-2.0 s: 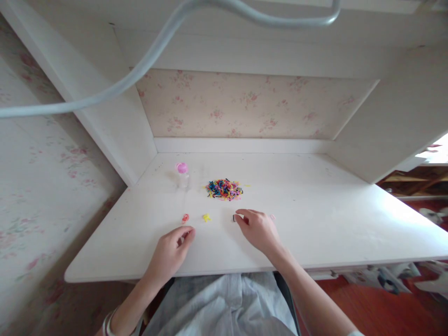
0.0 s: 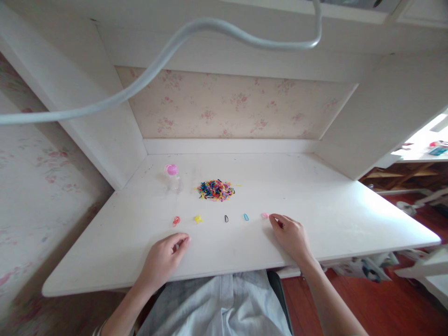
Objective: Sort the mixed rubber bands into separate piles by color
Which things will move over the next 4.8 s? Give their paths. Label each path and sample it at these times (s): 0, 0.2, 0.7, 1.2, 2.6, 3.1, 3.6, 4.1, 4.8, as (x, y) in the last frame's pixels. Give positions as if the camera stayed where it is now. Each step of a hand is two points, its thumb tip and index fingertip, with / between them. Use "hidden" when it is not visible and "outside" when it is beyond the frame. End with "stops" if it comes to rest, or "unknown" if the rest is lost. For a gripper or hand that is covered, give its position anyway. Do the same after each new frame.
pink rubber band: hidden hidden hidden hidden (239, 192) (267, 215) (266, 215) hidden hidden
left hand: (188, 241)/(190, 242) (188, 241)/(190, 242) (188, 241)/(190, 242) (188, 240)/(190, 242) (187, 240)/(190, 243) (189, 241)/(191, 241) (192, 238)/(192, 241) (220, 204)/(220, 206) (221, 196)/(220, 198)
right hand: (272, 218)/(268, 218) (266, 216)/(267, 217) (268, 216)/(267, 217) (253, 210)/(251, 210) (243, 190)/(242, 194) (271, 211)/(269, 213) (272, 210)/(268, 212) (275, 216)/(271, 217) (276, 217)/(270, 217)

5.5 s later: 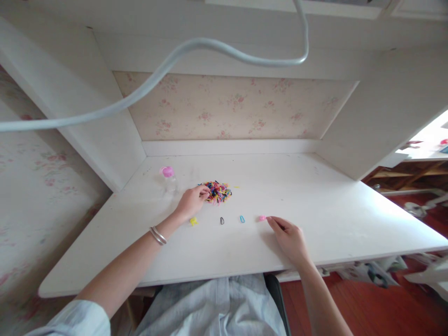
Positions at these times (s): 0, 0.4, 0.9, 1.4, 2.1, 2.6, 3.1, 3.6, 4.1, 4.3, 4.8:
black rubber band: (208, 193) (206, 195) (218, 220) (218, 221) (217, 220) (215, 220) hidden hidden hidden hidden hidden
pink rubber band: hidden hidden hidden hidden hidden hidden hidden (223, 200) (221, 200) (232, 202) (265, 219)
left hand: (208, 194)/(211, 192) (208, 197)/(211, 193) (215, 223)/(217, 218) (209, 224)/(212, 221) (171, 241)/(173, 236) (171, 241)/(175, 237) (171, 241)/(175, 238) stops
right hand: (269, 219)/(265, 219) (270, 219)/(266, 219) (269, 219)/(265, 219) (269, 220)/(265, 221) (218, 224)/(220, 224) (216, 224)/(220, 223) (220, 207)/(221, 204) (223, 203)/(226, 206) (222, 202)/(224, 206) (234, 201)/(234, 205) (270, 220)/(268, 220)

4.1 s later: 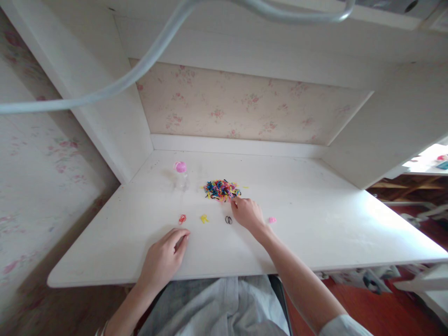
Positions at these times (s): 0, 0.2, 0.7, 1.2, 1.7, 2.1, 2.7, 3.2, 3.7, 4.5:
pink rubber band: (232, 199) (244, 202) (276, 221) (277, 221) (273, 219) hidden hidden hidden hidden hidden
black rubber band: hidden hidden hidden hidden hidden (237, 196) (236, 195) (243, 192) (250, 197) (230, 218)
right hand: (235, 202)/(235, 206) (247, 201)/(245, 205) (283, 223)/(279, 222) (282, 224)/(278, 223) (275, 221)/(270, 218) (241, 196)/(240, 195) (238, 196)/(237, 196) (246, 191)/(242, 194) (255, 199)/(252, 200) (235, 224)/(233, 229)

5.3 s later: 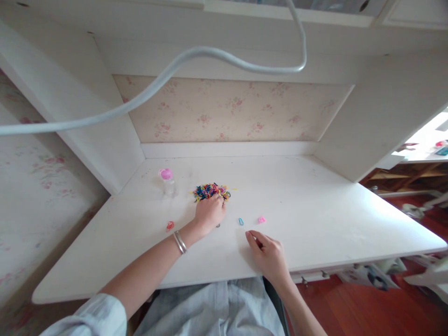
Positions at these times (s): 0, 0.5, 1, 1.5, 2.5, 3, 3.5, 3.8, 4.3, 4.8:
black rubber band: hidden hidden (220, 194) (216, 190) (214, 222) hidden hidden hidden hidden hidden
blue rubber band: hidden hidden hidden hidden hidden hidden hidden (219, 201) (225, 194) (237, 208)
pink rubber band: hidden hidden hidden hidden hidden hidden hidden hidden (226, 197) (239, 215)
left hand: (224, 204)/(222, 205) (221, 201)/(222, 203) (221, 201)/(221, 203) (220, 196)/(220, 198) (214, 228)/(213, 234) (200, 234)/(200, 241) (195, 237)/(197, 247) stops
right hand: (248, 235)/(246, 237) (248, 236)/(245, 238) (248, 237)/(245, 238) (247, 236)/(244, 238) (246, 237)/(243, 239) (238, 225)/(235, 228) (215, 203)/(219, 207) (219, 203)/(220, 206) (227, 196)/(226, 197) (236, 202)/(235, 205)

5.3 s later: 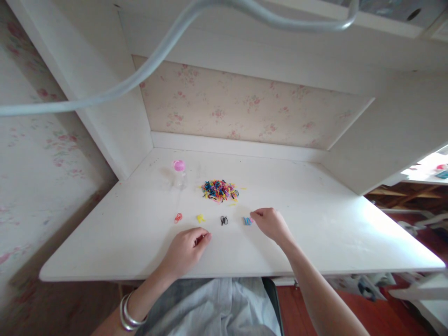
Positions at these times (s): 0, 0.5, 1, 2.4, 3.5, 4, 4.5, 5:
pink rubber band: (251, 218) (252, 219) (267, 221) hidden hidden hidden hidden hidden
yellow rubber band: hidden hidden hidden (220, 200) (201, 217) hidden hidden hidden
yellow rubber band: hidden hidden hidden hidden (236, 203) (236, 203) (237, 201) (240, 191)
left hand: (210, 235)/(209, 243) (210, 235)/(210, 242) (212, 236)/(210, 244) (218, 199)/(217, 202) (196, 222)/(195, 224) (186, 232)/(188, 230) (185, 234)/(188, 234) (185, 234)/(189, 235)
right hand: (254, 214)/(252, 221) (256, 220)/(253, 222) (274, 221)/(269, 222) (285, 224)/(281, 224) (283, 224)/(280, 224) (243, 206)/(242, 204) (241, 201)/(240, 205) (242, 193)/(240, 194)

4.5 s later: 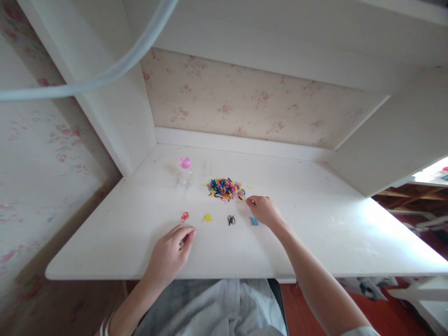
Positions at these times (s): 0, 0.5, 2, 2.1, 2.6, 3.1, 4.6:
yellow rubber band: (245, 201) (248, 191) hidden hidden hidden hidden hidden
black rubber band: (240, 198) (240, 198) (240, 198) (240, 198) (240, 198) (242, 199) (228, 220)
left hand: (193, 234)/(196, 234) (194, 235)/(197, 236) (196, 231)/(200, 232) (202, 226)/(204, 228) (245, 204)/(245, 201) (246, 199)/(244, 200) (224, 223)/(223, 227)
right hand: (249, 201)/(247, 204) (250, 192)/(247, 193) (252, 223)/(248, 223) (263, 228)/(259, 232) (275, 224)/(271, 233) (275, 224)/(270, 233) (271, 226)/(266, 234)

